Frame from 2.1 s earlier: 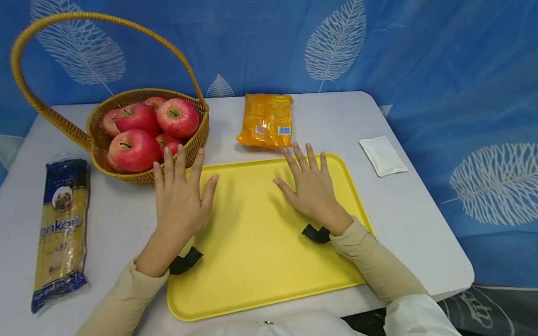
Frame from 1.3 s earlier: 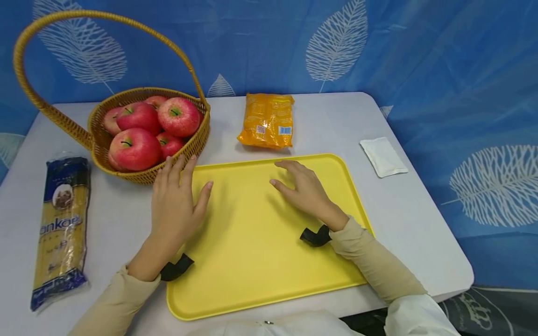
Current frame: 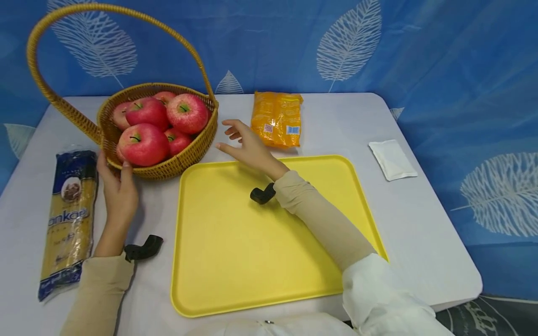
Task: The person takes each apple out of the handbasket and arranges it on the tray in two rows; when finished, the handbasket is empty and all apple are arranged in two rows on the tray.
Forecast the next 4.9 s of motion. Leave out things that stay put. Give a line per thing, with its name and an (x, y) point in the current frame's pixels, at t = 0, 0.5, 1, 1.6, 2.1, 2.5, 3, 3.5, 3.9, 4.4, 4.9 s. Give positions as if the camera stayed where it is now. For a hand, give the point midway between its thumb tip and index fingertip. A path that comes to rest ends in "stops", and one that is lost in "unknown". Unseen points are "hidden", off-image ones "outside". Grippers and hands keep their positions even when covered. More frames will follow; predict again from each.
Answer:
red apple: (187, 113) (187, 113) (183, 111) (183, 112) (184, 113) (183, 116) (188, 128) (199, 158) (196, 187) (198, 196) (198, 195)
right hand: (219, 133) (178, 104) (169, 106) (173, 109) (173, 110) (174, 112) (177, 124) (189, 157) (187, 187) (189, 196) (191, 195)

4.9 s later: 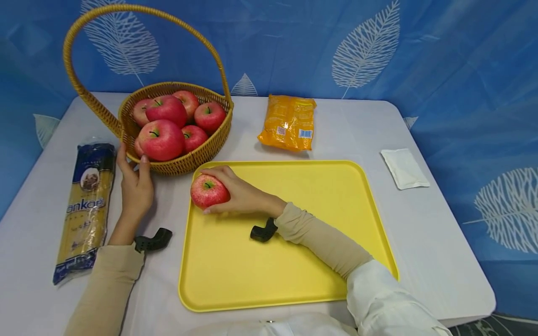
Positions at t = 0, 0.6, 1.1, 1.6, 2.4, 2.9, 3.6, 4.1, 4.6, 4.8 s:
right hand: (203, 191) (211, 182) (211, 166) (194, 147) (162, 132) (153, 128) (148, 133) (150, 135) (156, 134) (159, 133)

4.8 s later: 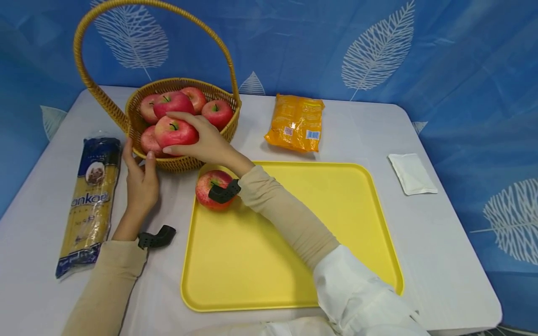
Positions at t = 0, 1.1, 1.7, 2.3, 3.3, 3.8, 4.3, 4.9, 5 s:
red apple: (176, 133) (221, 141) (252, 163) (272, 184) (274, 190) stops
right hand: (166, 130) (212, 138) (245, 160) (266, 184) (274, 187) (275, 187) (278, 185) (287, 173) (286, 170)

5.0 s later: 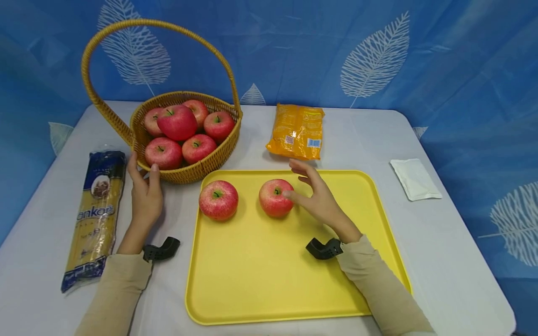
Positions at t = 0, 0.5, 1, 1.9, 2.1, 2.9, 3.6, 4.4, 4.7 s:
right hand: (288, 177) (248, 171) (201, 157) (177, 108) (176, 106) (166, 111) (165, 119) (168, 115) (168, 116)

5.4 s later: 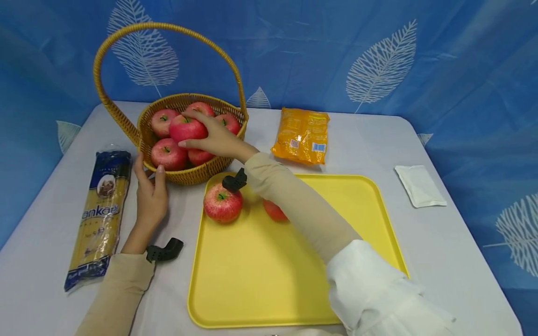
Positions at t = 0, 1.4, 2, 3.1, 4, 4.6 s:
red apple: (188, 130) (290, 154) (329, 183) (331, 199) stops
right hand: (180, 126) (288, 152) (327, 181) (333, 197) (333, 195) (342, 185)

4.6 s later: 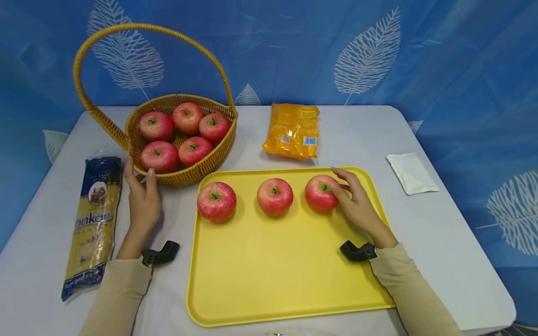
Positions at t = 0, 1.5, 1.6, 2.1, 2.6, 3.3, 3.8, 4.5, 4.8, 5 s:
right hand: (334, 178) (280, 167) (268, 166) (221, 158) (187, 144) (179, 138) (185, 147) (179, 149) stops

